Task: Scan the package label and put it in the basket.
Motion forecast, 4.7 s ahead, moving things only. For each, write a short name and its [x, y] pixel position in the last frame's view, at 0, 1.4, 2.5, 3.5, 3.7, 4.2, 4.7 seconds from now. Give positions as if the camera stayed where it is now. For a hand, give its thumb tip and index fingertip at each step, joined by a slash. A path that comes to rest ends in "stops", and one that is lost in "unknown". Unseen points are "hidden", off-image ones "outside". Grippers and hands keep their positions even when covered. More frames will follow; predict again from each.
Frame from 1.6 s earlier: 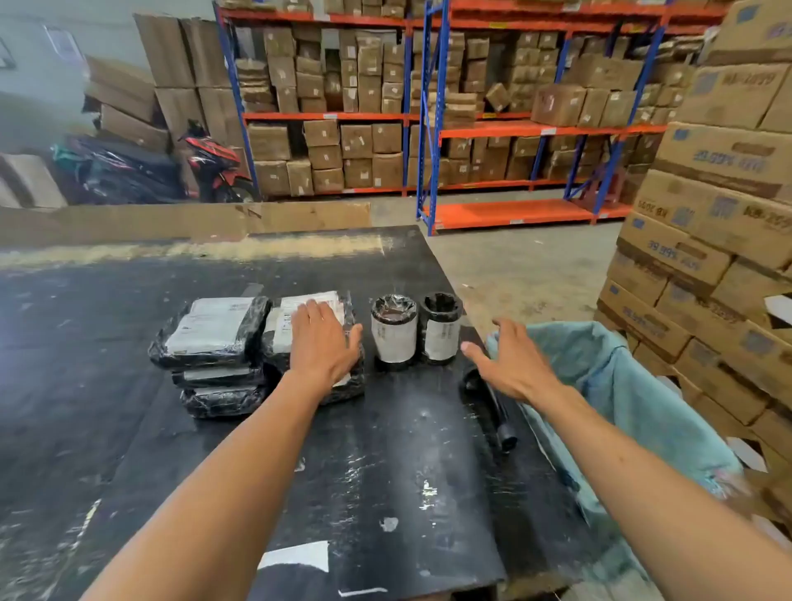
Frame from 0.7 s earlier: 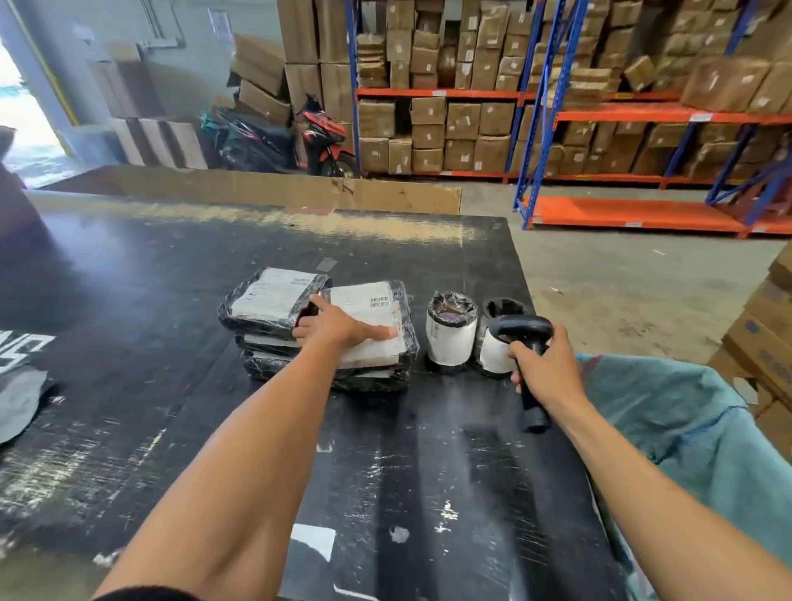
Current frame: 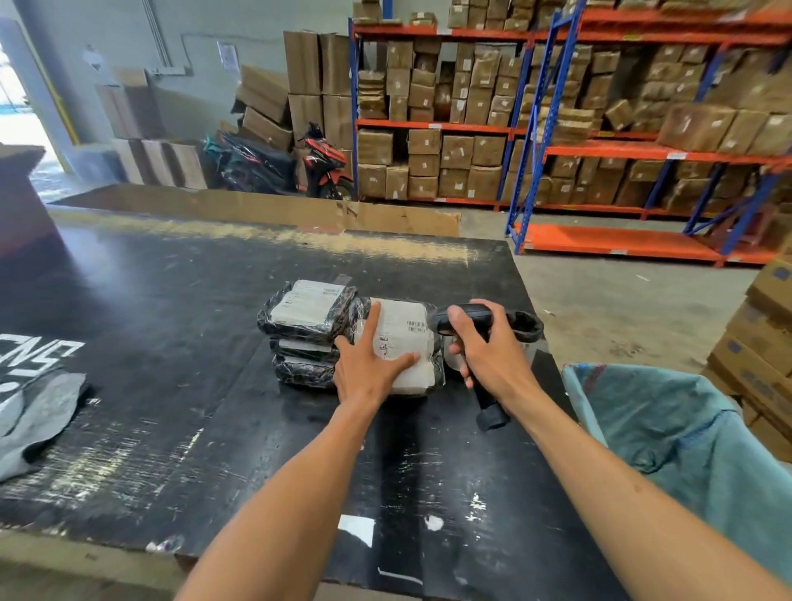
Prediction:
black handheld barcode scanner: [478, 362] [419, 460] [409, 447] stops
flat black-wrapped package with white label: [396, 344] [308, 358] [630, 381] [569, 468] [568, 477] stops
left hand: [421, 352]/[377, 303] [329, 358]/[269, 315] [621, 372]/[572, 328] [590, 397]/[568, 365] stops
right hand: [451, 308]/[466, 302] [395, 402]/[428, 407] [636, 375]/[655, 344] [572, 466]/[583, 445] [567, 472]/[578, 451] [547, 484]/[550, 457] [560, 475]/[561, 458]

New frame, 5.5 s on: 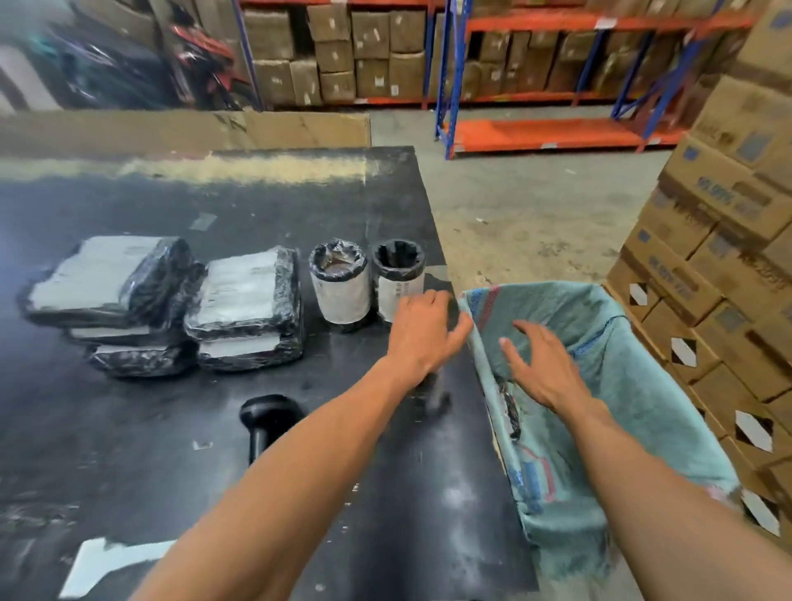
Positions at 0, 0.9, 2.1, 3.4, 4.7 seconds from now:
black handheld barcode scanner: [264, 427] [267, 460] [302, 313] [286, 430] [292, 412]
flat black-wrapped package with white label: [243, 291] [251, 288] [226, 298] [143, 258] [548, 333]
left hand: [464, 309]/[444, 306] [259, 297]/[198, 277] [229, 310]/[184, 250] [162, 266]/[87, 202] [513, 309]/[484, 281]
right hand: [502, 338]/[513, 323] [217, 425]/[270, 377] [257, 243]/[288, 238] [241, 377]/[287, 365] [573, 315]/[578, 294]

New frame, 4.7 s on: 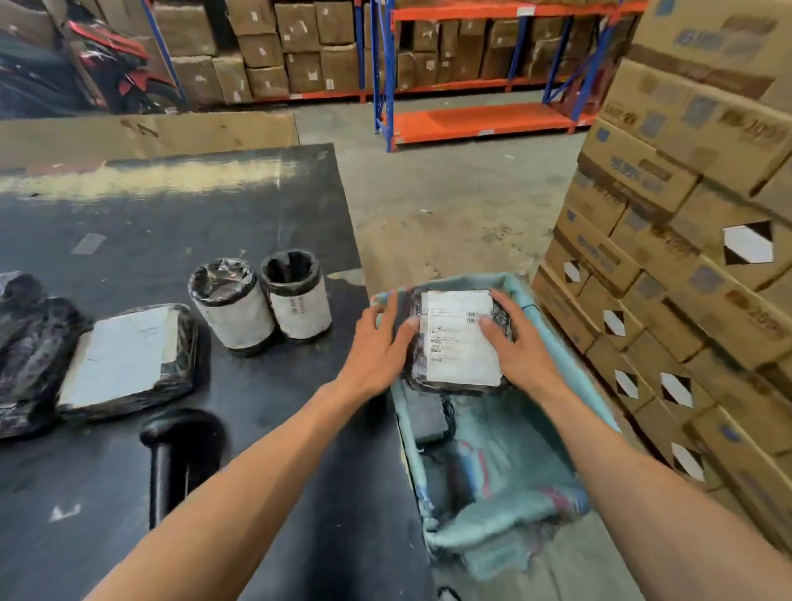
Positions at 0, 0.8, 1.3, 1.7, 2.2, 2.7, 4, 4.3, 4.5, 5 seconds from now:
black handheld barcode scanner: [168, 461] [168, 461] [168, 461] [168, 461] [168, 461] [168, 461] [183, 406] [148, 392] [140, 393] [134, 396]
flat black-wrapped package with white label: [458, 338] [436, 479] stops
flat black-wrapped package with white label: [127, 359] [127, 359] [127, 359] [127, 359] [127, 359] [127, 359] [147, 373] [117, 379] [105, 380] [89, 374]
left hand: [416, 319]/[391, 291] [404, 341]/[381, 312] [406, 344]/[382, 315] [405, 346]/[382, 316] [404, 344]/[380, 315] [358, 320]/[358, 306] [164, 388]/[115, 335] [141, 400]/[87, 340] [131, 401]/[70, 335] [119, 391]/[43, 330]
right hand: [478, 317]/[486, 294] [428, 485]/[442, 436] [407, 491]/[411, 450] [407, 493]/[412, 453] [421, 435]/[432, 411] [406, 313]/[434, 293] [169, 388]/[181, 360] [100, 330]/[150, 319] [88, 326]/[145, 308] [81, 327]/[142, 307]

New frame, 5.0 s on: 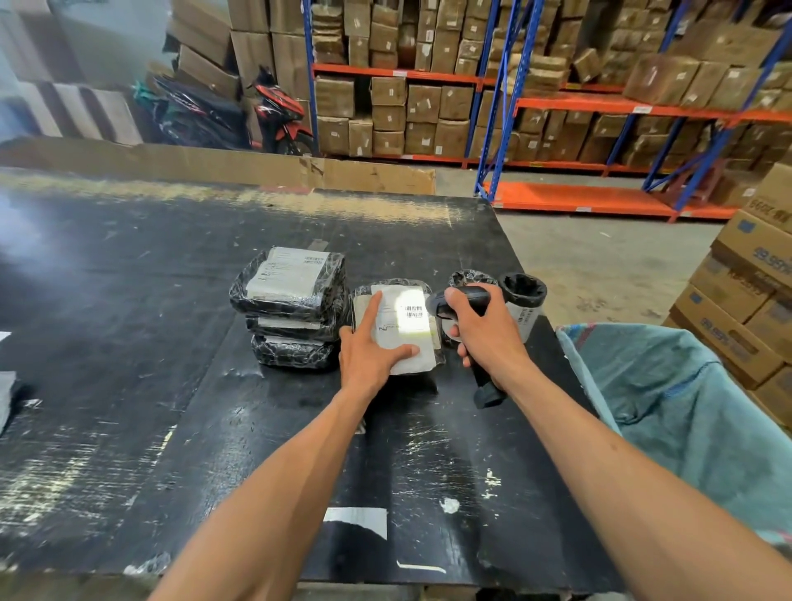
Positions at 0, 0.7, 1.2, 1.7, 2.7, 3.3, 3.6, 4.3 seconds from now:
black handheld barcode scanner: [475, 343] [459, 334] [390, 410] [385, 405] stops
flat black-wrapped package with white label: [397, 328] [386, 274] [347, 252] [363, 254] [670, 362] [582, 421] [567, 423] [566, 424]
left hand: [420, 345]/[377, 291] [413, 293]/[368, 234] [375, 272]/[318, 215] [391, 275]/[335, 218] [645, 330]/[601, 313] [592, 361]/[567, 335] stops
right hand: [449, 289]/[463, 286] [443, 280]/[457, 276] [362, 358]/[393, 363] [414, 294]/[429, 291] [671, 362]/[685, 328] [580, 421]/[583, 393] [561, 421]/[570, 395] [550, 424]/[550, 404]

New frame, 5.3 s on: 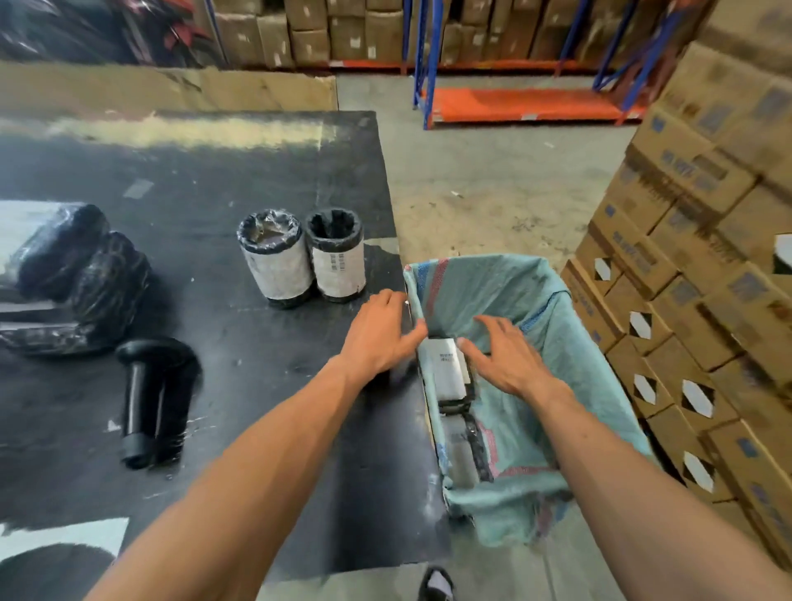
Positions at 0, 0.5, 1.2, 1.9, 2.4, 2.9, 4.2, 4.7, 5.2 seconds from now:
black handheld barcode scanner: [144, 394] [144, 394] [144, 397] [64, 286] outside outside [127, 412] stops
flat black-wrapped package with white label: [43, 245] [43, 245] [68, 231] [54, 239] [12, 263] [11, 268] [87, 281] [359, 289] [485, 367]
left hand: [423, 319]/[405, 303] [167, 248]/[153, 238] outside outside outside outside outside [342, 318]/[286, 237] [441, 329]/[422, 301]
right hand: [459, 339]/[477, 318] [278, 289]/[307, 256] [101, 378]/[161, 322] [43, 235]/[78, 206] outside outside [144, 313]/[177, 293] [371, 269]/[381, 234] [489, 376]/[512, 327]

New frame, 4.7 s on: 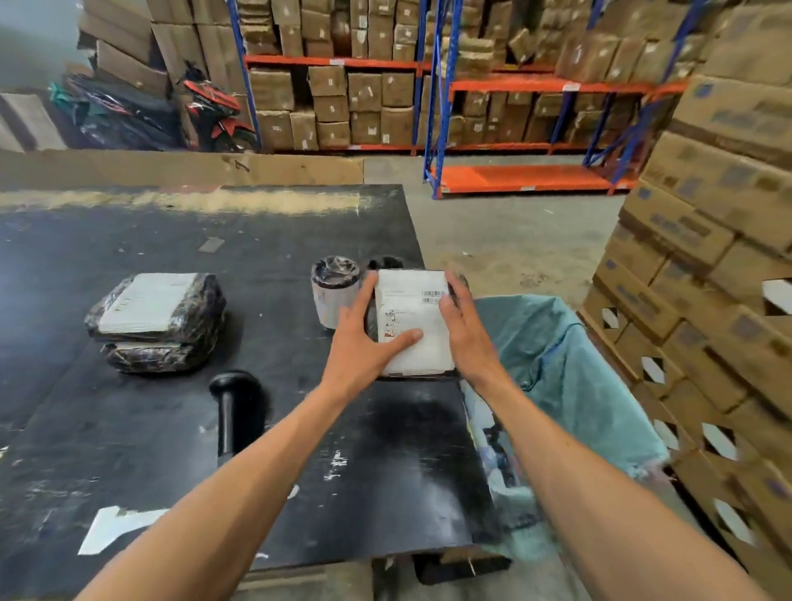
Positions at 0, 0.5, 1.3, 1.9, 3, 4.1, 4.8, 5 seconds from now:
black handheld barcode scanner: [229, 411] [229, 411] [229, 411] [229, 411] [229, 411] [247, 420] [221, 323] [223, 322]
flat black-wrapped package with white label: [413, 322] [529, 391] [489, 468] [484, 467] hidden hidden hidden hidden
flat black-wrapped package with white label: [153, 306] [153, 306] [153, 306] [153, 306] [153, 306] [179, 311] [189, 323] [186, 320]
left hand: [421, 330]/[378, 272] [484, 354]/[464, 334] [479, 367]/[459, 339] [480, 369]/[459, 340] [408, 350]/[393, 341] [176, 305]/[122, 281] [187, 320]/[144, 274] [180, 319]/[133, 273]
right hand: [439, 296]/[442, 273] [527, 394]/[541, 357] [483, 465]/[496, 429] [459, 461]/[463, 430] [441, 344]/[460, 335] [224, 405]/[246, 389] [198, 272]/[225, 279] [196, 273]/[227, 273]

